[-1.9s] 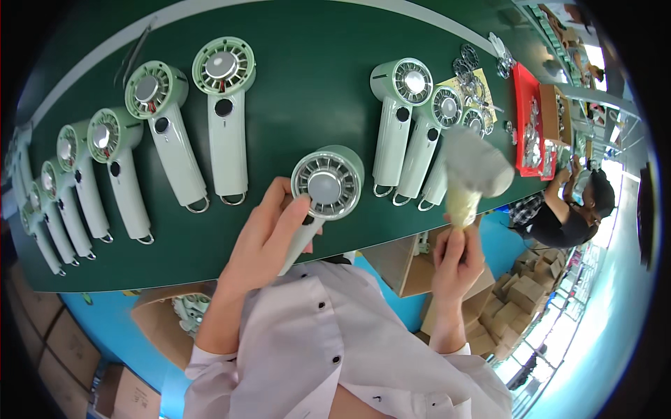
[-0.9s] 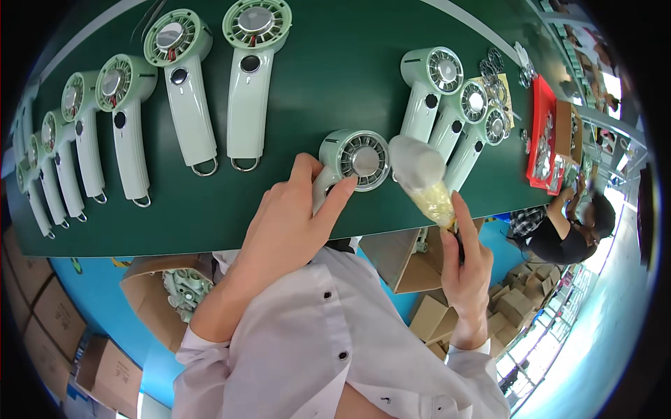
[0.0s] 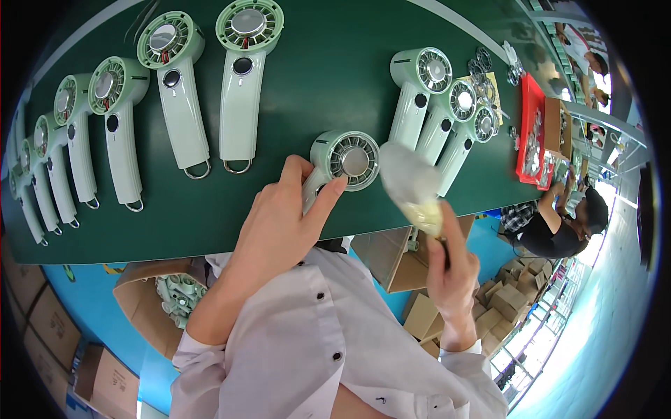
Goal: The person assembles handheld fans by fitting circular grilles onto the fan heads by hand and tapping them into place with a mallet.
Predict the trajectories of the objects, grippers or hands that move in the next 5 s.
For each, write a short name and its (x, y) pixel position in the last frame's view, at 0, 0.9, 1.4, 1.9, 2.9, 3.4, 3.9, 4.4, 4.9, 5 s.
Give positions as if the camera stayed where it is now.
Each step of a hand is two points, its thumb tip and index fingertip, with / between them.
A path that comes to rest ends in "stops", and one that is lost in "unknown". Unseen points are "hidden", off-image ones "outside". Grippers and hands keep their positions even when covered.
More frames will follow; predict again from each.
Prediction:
mallet with padded head: (424, 214) (487, 185) (487, 175) (427, 188) (471, 185) (480, 179) (482, 172) (493, 180) (486, 181) (486, 181)
mint green handheld fan: (324, 181) (331, 200) (360, 192) (332, 175) (327, 150) (359, 87) (376, 87) stops
mint green handheld fan: (242, 78) (242, 78) (242, 78) (242, 78) (242, 78) (242, 78) (242, 78) (250, 74) (264, 140) (273, 157)
left hand: (339, 185)/(311, 187) (308, 212)/(310, 177) (336, 225)/(316, 167) (334, 164)/(306, 174) (332, 146)/(305, 146) (365, 90)/(326, 88) (384, 90)/(338, 89) (260, 89)/(218, 68) (285, 148)/(249, 134) (294, 164)/(258, 147)
right hand: (441, 240)/(450, 206) (475, 201)/(476, 199) (475, 195)/(478, 192) (436, 217)/(445, 193) (453, 209)/(454, 205) (465, 189)/(470, 191) (464, 182)/(469, 189) (501, 183)/(501, 181) (477, 90)/(492, 83) (478, 90)/(493, 80)

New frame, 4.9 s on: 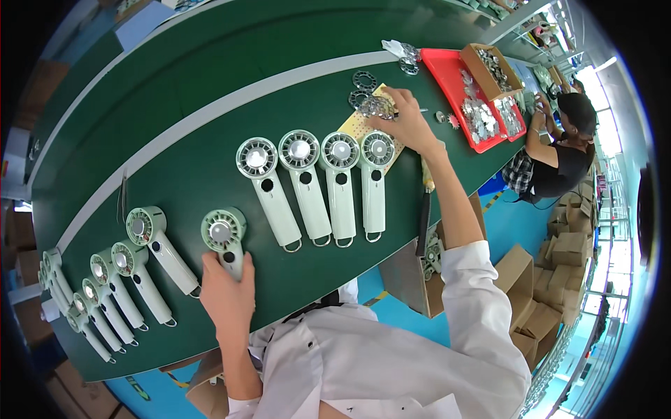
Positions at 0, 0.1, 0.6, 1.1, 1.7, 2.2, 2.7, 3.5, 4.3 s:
mint green handheld fan: (230, 259) (240, 267) (239, 274) (234, 269) (250, 270) (252, 273) (252, 274) (256, 278) (250, 281)
round chrome grille: (377, 109) (380, 110) (335, 154) (247, 251) (258, 238) (255, 245) (248, 238) (276, 294) (274, 278)
left hand: (246, 257)/(219, 258) (256, 266)/(228, 265) (241, 283)/(219, 273) (231, 265)/(223, 258) (259, 275)/(236, 264) (268, 275)/(243, 269) (266, 276)/(244, 271) (266, 276)/(243, 278) (257, 282)/(239, 277)
right hand: (375, 110)/(387, 91) (376, 110)/(384, 89) (324, 164)/(315, 158) (255, 256)/(250, 231) (266, 239)/(254, 210) (261, 239)/(250, 221) (253, 232)/(242, 213) (289, 284)/(256, 264) (288, 283)/(247, 269)

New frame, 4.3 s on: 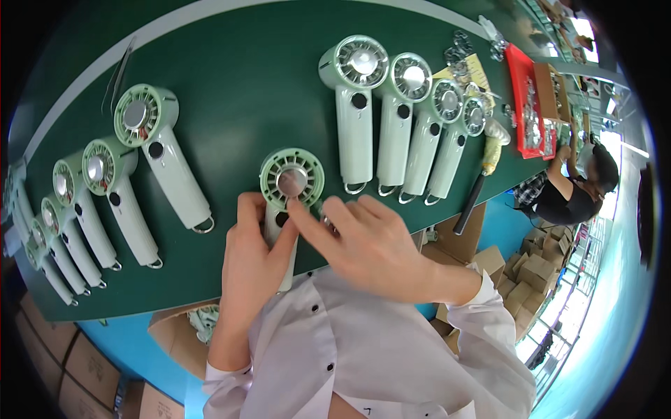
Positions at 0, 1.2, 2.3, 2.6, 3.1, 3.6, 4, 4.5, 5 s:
mint green handheld fan: (283, 216) (295, 210) (297, 205) (297, 204) (293, 212) (299, 231) (305, 233) (297, 231) (291, 208)
round chrome grille: (330, 222) (315, 184) (326, 184) (324, 182) (320, 190) (335, 209) (337, 207) (321, 205) (308, 171)
left hand: (295, 220)/(269, 208) (320, 216)/(283, 201) (303, 201)/(283, 204) (302, 201)/(283, 206) (301, 209)/(283, 207) (310, 231)/(288, 217) (316, 230)/(292, 220) (312, 231)/(289, 220) (309, 194)/(285, 204)
right hand: (341, 231)/(298, 202) (324, 174)/(318, 155) (329, 169)/(325, 155) (328, 169)/(323, 153) (326, 165)/(313, 135) (321, 189)/(308, 152) (340, 244)/(331, 156) (332, 238)/(325, 158) (478, 170)/(489, 173)

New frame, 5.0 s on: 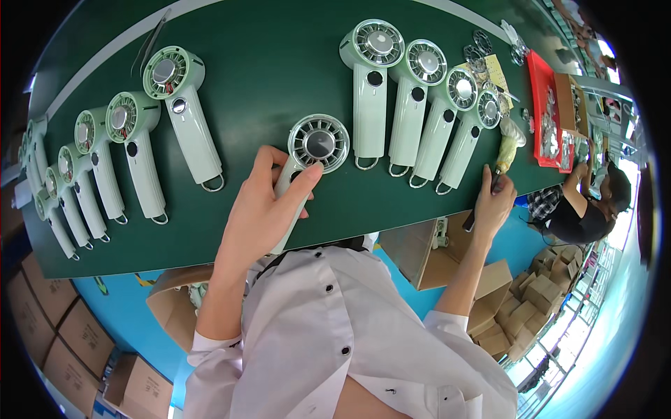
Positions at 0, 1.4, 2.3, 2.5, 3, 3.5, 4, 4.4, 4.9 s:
mallet with padded head: (502, 166) (410, 193) (423, 174) (417, 189) (414, 191) (516, 179) (506, 174) (507, 172) (506, 165)
mint green handheld fan: (300, 178) (297, 170) (301, 174) (301, 175) (299, 172) (297, 181) (314, 169) (312, 152) (315, 97)
round chrome grille: (320, 144) (327, 149) (330, 151) (328, 151) (326, 149) (302, 156) (325, 152) (355, 154) (316, 54)
left hand: (318, 164)/(295, 175) (319, 172)/(298, 179) (321, 172)/(297, 179) (321, 172)/(298, 180) (318, 171)/(296, 181) (285, 164)/(303, 165) (296, 161)/(295, 152) (321, 174)/(277, 148) (325, 99)/(290, 98)
right hand: (493, 169)/(504, 174) (418, 222)/(421, 216) (424, 204)/(425, 200) (426, 216)/(430, 215) (423, 220)/(427, 213) (503, 198)/(491, 190) (493, 187)/(496, 187) (492, 185)/(496, 186) (486, 172)/(496, 175)

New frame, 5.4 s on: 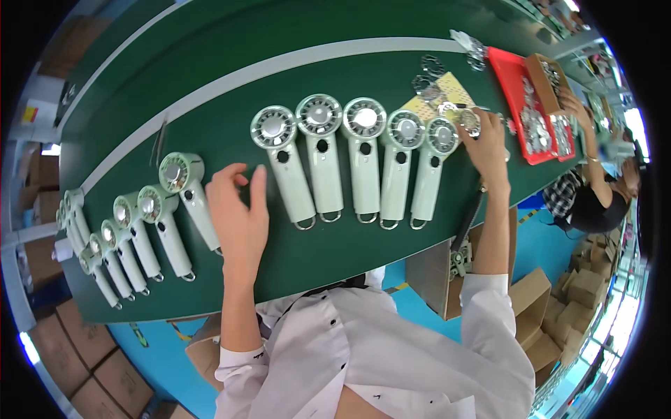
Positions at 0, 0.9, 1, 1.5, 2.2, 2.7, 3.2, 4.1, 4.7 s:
mint green handheld fan: (193, 199) (231, 219) (241, 220) (246, 235) (245, 232) (265, 232) stops
round chrome grille: hidden (430, 97) (432, 96) (465, 89) (275, 247) (289, 246) hidden hidden hidden
left hand: (262, 174)/(242, 168) (248, 218)/(225, 218) (258, 222)/(234, 220) (263, 243)/(234, 230) (251, 249)/(248, 246) (278, 237)/(255, 227) stops
right hand: (464, 123)/(476, 108) (440, 106)/(450, 96) (428, 104)/(437, 89) (492, 94)/(462, 93) (290, 236)/(285, 218) (295, 231)/(270, 208) (318, 240)/(268, 222) (314, 230)/(268, 219) (312, 230)/(269, 220)

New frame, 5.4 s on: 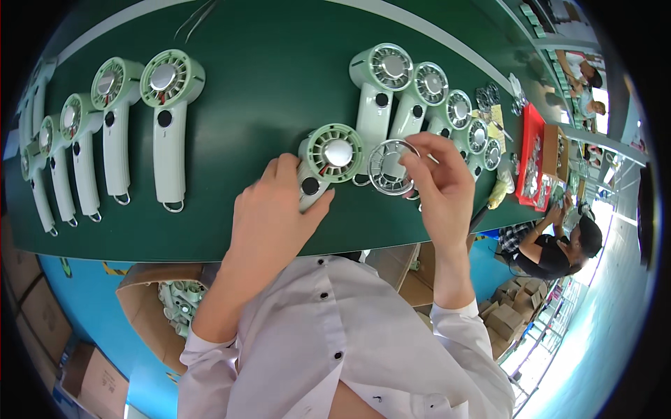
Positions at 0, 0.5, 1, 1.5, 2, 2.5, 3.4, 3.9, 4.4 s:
mint green handheld fan: (312, 184) (312, 188) (311, 189) (312, 189) (309, 188) (311, 194) (322, 189) (328, 199) (303, 186)
round chrome grille: (394, 168) (358, 165) (340, 164) (341, 162) (340, 165) (344, 179) (352, 178) (344, 185) (312, 151)
left hand: (323, 195)/(294, 174) (342, 201)/(298, 178) (336, 189)/(298, 184) (337, 194)/(298, 182) (323, 180)/(299, 188) (325, 191)/(303, 185) (328, 193)/(310, 184) (327, 198)/(316, 191) (300, 167)/(293, 178)
right hand: (405, 159)/(409, 135) (370, 158)/(374, 134) (345, 147)/(346, 136) (345, 144)/(350, 136) (343, 144)/(349, 138) (345, 149)/(343, 114) (348, 212)/(351, 131) (368, 207)/(356, 146) (497, 207)/(504, 215)

